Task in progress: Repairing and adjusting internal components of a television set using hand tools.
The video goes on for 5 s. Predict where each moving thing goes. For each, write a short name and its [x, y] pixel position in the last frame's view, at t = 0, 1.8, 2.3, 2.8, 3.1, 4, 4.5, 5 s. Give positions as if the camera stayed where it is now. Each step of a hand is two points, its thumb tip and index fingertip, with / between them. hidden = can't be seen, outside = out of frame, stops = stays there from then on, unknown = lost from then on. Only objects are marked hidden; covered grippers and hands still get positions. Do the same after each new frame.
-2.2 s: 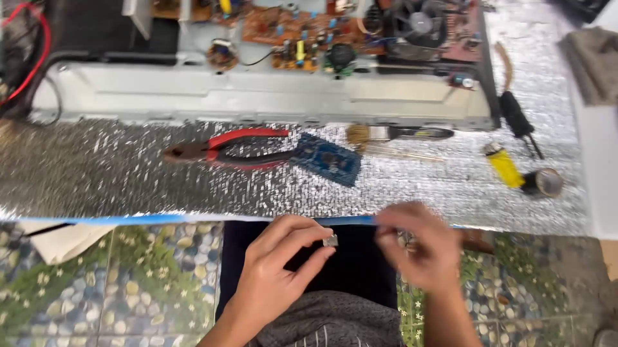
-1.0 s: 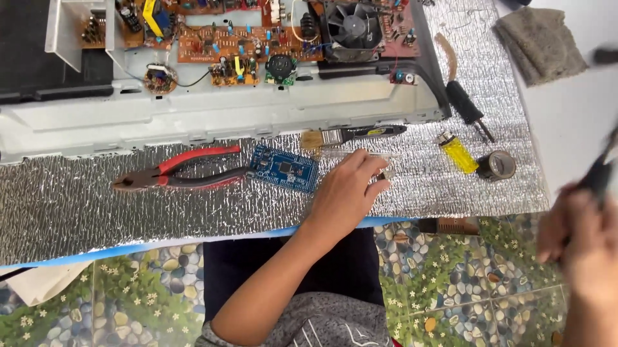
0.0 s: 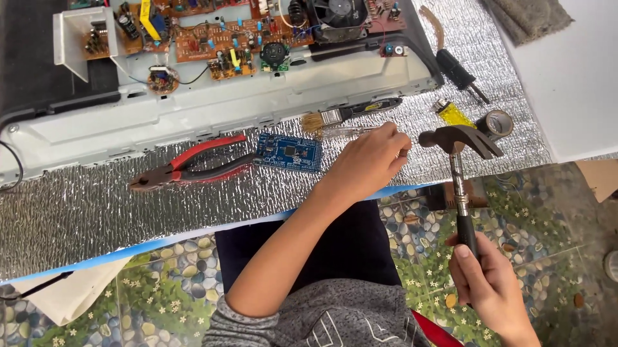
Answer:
small silver metal connector: [404, 152] [390, 148] stops
claw hammer with black grip: [461, 198] [468, 189] [499, 163] [495, 177] [490, 184] [475, 191] [464, 206] [465, 203]
right hand: [460, 248]/[445, 244] [474, 239]/[454, 235] [490, 221]/[471, 213] [490, 228]/[470, 219] [478, 244]/[459, 229] [472, 249]/[454, 238] [464, 258]/[447, 251] [467, 257]/[447, 249]

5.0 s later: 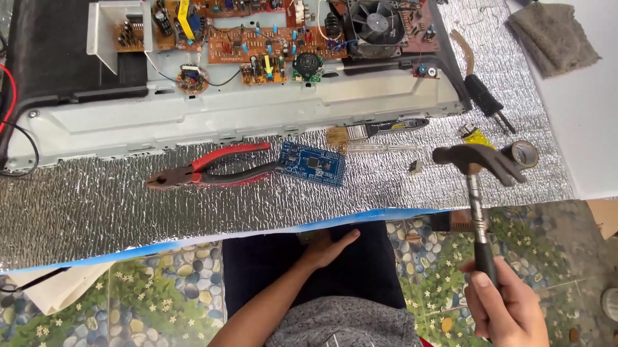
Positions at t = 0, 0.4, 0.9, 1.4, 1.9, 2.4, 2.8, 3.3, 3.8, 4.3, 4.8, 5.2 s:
small silver metal connector: [415, 167] [415, 167] [415, 167] [415, 167] [415, 167] [409, 158] [349, 162] [330, 77] [308, 23] [302, 54] stops
claw hammer with black grip: [478, 222] [466, 217] [479, 211] [492, 213] [562, 190] [569, 131] [543, 121] [512, 66] stops
left hand: [357, 234]/[339, 219] [347, 228]/[337, 212] [346, 230]/[332, 215] [339, 225]/[330, 210] [396, 271]/[378, 271] [392, 164]/[394, 157] [332, 157]/[351, 174] [314, 87]/[319, 92] [304, 57]/[305, 45] [305, 88]/[300, 68] [308, 90]/[302, 68] [308, 92]/[305, 69]
right hand: [480, 276]/[460, 267] [472, 270]/[452, 263] [475, 268]/[457, 260] [478, 265]/[457, 264] [540, 241]/[512, 234] [561, 157]/[538, 167] [557, 133]/[550, 144] [331, 110]/[327, 76] [314, 89]/[321, 59] [319, 123]/[323, 93] [328, 124]/[320, 100] [326, 120]/[321, 101]

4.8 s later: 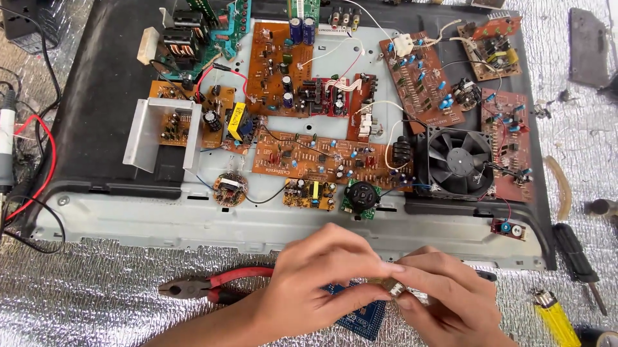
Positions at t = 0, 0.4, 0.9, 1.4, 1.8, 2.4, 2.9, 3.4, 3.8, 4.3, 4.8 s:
small silver metal connector: [396, 287] [394, 291] [393, 289] [378, 297] [372, 290] [361, 294] [366, 299] [439, 287] [559, 242] [540, 245] [541, 246]
left hand: [385, 291]/[385, 272] [384, 293]/[389, 282] [387, 296]/[384, 277] [387, 307]/[381, 293] [390, 305]/[389, 276] [396, 322]/[373, 280] [402, 319]/[378, 291] [407, 323]/[394, 287] [418, 339]/[414, 311] stops
right hand: [395, 295]/[394, 271] [395, 298]/[395, 275] [393, 299]/[398, 277] [398, 300]/[402, 296] [403, 299]/[408, 279] [395, 298]/[406, 286] [402, 299]/[402, 288] [486, 291]/[496, 295] [565, 254]/[576, 233] [549, 256]/[559, 234] [550, 256]/[560, 236]

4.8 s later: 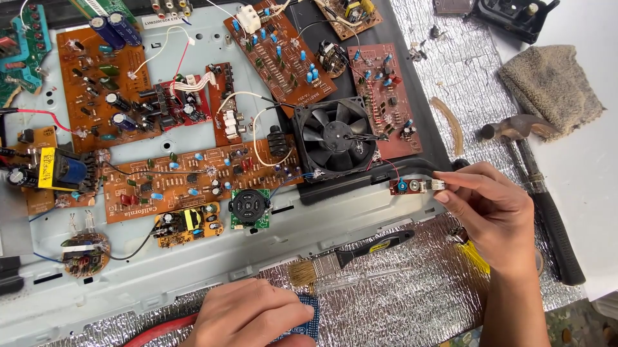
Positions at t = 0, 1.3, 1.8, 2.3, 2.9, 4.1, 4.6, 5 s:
small silver metal connector: [437, 185] [447, 190] [451, 199] [434, 168] hidden hidden hidden hidden
left hand: [320, 339]/[309, 315] [319, 340]/[308, 319] outside/[309, 331] outside outside outside stops
right hand: [437, 198]/[440, 177] [437, 200]/[451, 178] [452, 207]/[476, 194] [432, 174]/[452, 149] [358, 103]/[369, 79] [358, 118]/[377, 102] [355, 119]/[373, 106] [541, 6]/[503, 0]

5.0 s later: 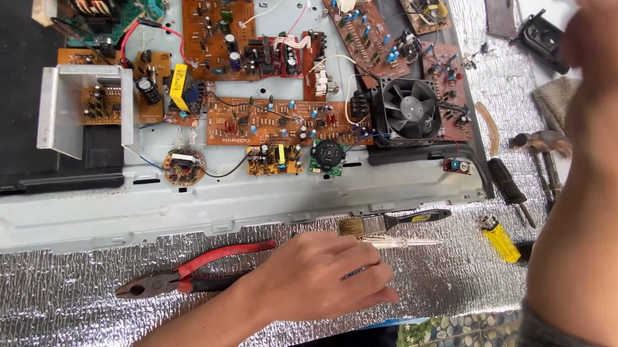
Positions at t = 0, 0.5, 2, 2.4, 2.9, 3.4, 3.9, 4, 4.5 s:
small silver metal connector: hidden [407, 170] [394, 162] stops
thin black wire lead: [449, 106] [449, 106] [449, 106] [449, 106] [460, 97] [487, 111] [434, 37] [458, 61] hidden
left hand: [396, 283]/[378, 274] [395, 284]/[379, 274] [395, 284]/[379, 273] [393, 283]/[377, 276] [393, 290]/[373, 283] [392, 290]/[370, 284] [388, 283]/[369, 278] stops
right hand: [590, 37]/[557, 29] [412, 172]/[416, 169] [442, 162]/[437, 134] [465, 139]/[476, 118] [470, 109]/[471, 101] [493, 126]/[500, 107] [438, 53]/[430, 43] [475, 64]/[470, 55] [386, 93]/[382, 90]

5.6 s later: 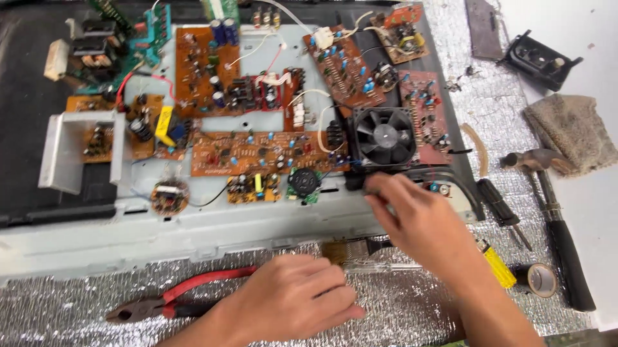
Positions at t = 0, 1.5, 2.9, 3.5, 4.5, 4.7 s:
small silver metal connector: hidden [450, 146] [456, 130] [521, 137] hidden hidden
left hand: [360, 305]/[342, 301] [353, 297]/[344, 290] [354, 301]/[343, 294] [359, 309]/[338, 306] [328, 318]/[327, 313] [327, 314]/[326, 315]
right hand: [370, 203]/[370, 181] [449, 159]/[455, 140] [459, 137]/[465, 131] [530, 138]/[536, 121] [347, 69]/[342, 73] [345, 67]/[343, 70]

